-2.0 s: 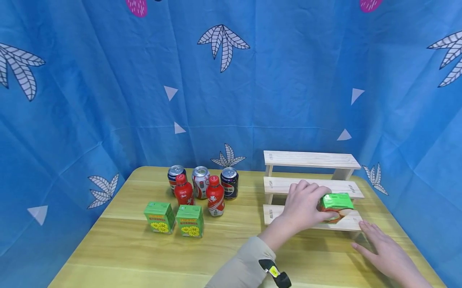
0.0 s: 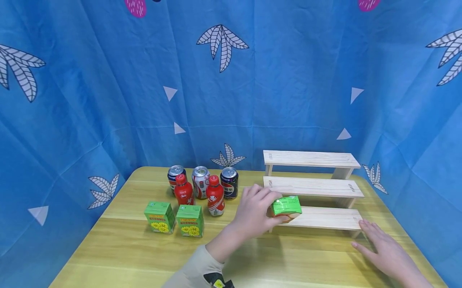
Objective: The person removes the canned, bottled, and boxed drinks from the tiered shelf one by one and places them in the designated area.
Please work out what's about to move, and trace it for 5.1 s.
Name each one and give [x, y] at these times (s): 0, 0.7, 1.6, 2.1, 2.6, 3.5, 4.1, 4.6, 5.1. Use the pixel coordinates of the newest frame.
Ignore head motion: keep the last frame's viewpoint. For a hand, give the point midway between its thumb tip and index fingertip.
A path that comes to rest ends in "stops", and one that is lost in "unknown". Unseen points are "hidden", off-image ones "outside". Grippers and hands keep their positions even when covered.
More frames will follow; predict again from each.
green and orange juice box: [286, 209] [267, 214] [251, 220] [242, 222] [239, 226] [234, 228] [229, 226] [226, 224] [225, 225]
left hand: [287, 207] [270, 213] [253, 218] [246, 220] [243, 224] [238, 224] [234, 218] [231, 216] [229, 216]

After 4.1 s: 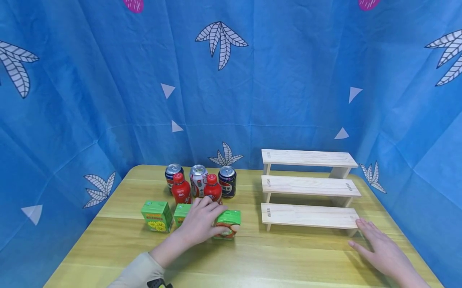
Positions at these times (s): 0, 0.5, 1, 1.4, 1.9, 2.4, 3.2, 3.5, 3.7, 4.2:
left hand: [232, 218] [229, 216] [227, 215] [226, 215] [215, 205] [189, 187] [155, 167] [150, 164] [150, 163] [157, 164]
right hand: [354, 228] [353, 228] [354, 228] [353, 228] [353, 229] [353, 224] [358, 203] [352, 195] [345, 190] [324, 187]

